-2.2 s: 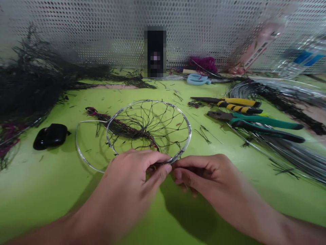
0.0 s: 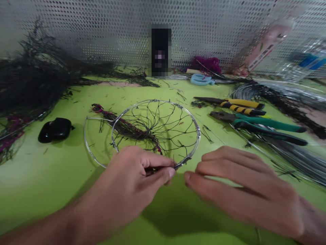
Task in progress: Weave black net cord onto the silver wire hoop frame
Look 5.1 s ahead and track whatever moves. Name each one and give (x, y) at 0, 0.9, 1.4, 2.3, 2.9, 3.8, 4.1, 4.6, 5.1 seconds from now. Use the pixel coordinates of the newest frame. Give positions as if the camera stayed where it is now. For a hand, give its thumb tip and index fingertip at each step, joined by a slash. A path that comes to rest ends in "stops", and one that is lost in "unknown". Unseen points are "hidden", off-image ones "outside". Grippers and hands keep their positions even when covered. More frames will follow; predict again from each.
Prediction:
silver wire hoop frame with black net: (152, 135) (154, 137) (158, 139) (157, 135) (161, 138) (164, 136) stops
left hand: (174, 168)/(169, 189) (171, 170)/(158, 192) (177, 175)/(171, 177) (177, 168)/(174, 171) (180, 174)/(177, 172) (178, 177)/(176, 173) (185, 174)/(176, 171) (184, 172)/(176, 173) (182, 172)/(176, 173)
right hand: (198, 184)/(188, 185) (179, 163)/(178, 167) (177, 160)/(179, 165) (176, 155)/(178, 162) (181, 153)/(183, 162) (207, 172)/(198, 170) (202, 169)/(193, 168) (191, 174)/(183, 171) (189, 169)/(179, 164)

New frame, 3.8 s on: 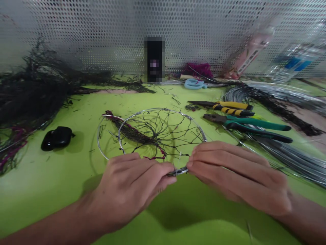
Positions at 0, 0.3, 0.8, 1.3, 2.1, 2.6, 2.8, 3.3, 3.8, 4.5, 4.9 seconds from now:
silver wire hoop frame with black net: (158, 140) (158, 140) (159, 140) (157, 140) (157, 141) (151, 137) (151, 137) (153, 140) (153, 141) (155, 145) (154, 146)
left hand: (172, 178)/(170, 175) (177, 175)/(170, 173) (176, 173)/(170, 175) (174, 173)/(170, 174) (173, 170)/(172, 175) (169, 170)/(171, 173) (170, 170)/(170, 176) (169, 174)/(171, 182) (166, 177)/(165, 186) (165, 184)/(169, 199) (164, 178)/(167, 191)
right hand: (199, 173)/(189, 171) (194, 169)/(185, 169) (184, 174)/(176, 172) (181, 170)/(173, 166) (174, 172)/(176, 175) (185, 174)/(176, 172) (178, 171)/(165, 175) (185, 180)/(187, 191) (176, 186)/(176, 190) (176, 186)/(174, 191) (174, 170)/(170, 177)

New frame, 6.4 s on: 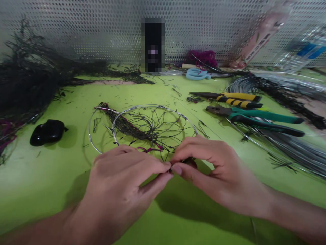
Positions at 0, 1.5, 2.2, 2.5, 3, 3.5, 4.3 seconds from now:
silver wire hoop frame with black net: (152, 136) (160, 136) (158, 139) (154, 136) (159, 137) stops
left hand: (174, 168)/(169, 174) (158, 165)/(165, 175) (157, 186)/(171, 189) (154, 179)/(166, 185) (165, 177)/(165, 168) (167, 187)/(164, 172) (164, 168)/(162, 172)
right hand: (172, 165)/(169, 172) (181, 172)/(176, 167) (180, 178)/(174, 180) (175, 175)/(174, 182) (178, 171)/(171, 179) (176, 172)/(172, 181) (176, 169)/(175, 182)

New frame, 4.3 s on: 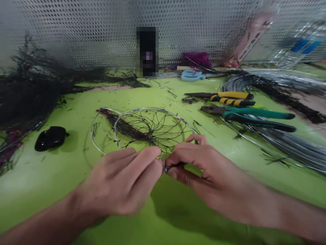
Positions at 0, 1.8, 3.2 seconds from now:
left hand: (157, 168)/(156, 171) (161, 168)/(163, 170) (161, 174)/(162, 183)
right hand: (170, 169)/(169, 180) (169, 170)/(167, 181) (169, 178)/(168, 172)

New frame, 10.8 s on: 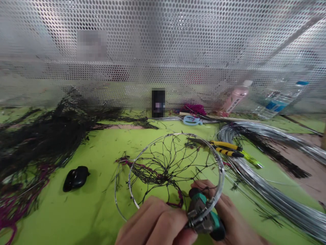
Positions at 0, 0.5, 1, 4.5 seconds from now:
green-handled pliers: (206, 215) (215, 223) (222, 229) (198, 203)
right hand: (208, 215)/(192, 189) (224, 237)/(201, 202) (225, 244)/(221, 243) (196, 201)/(187, 178)

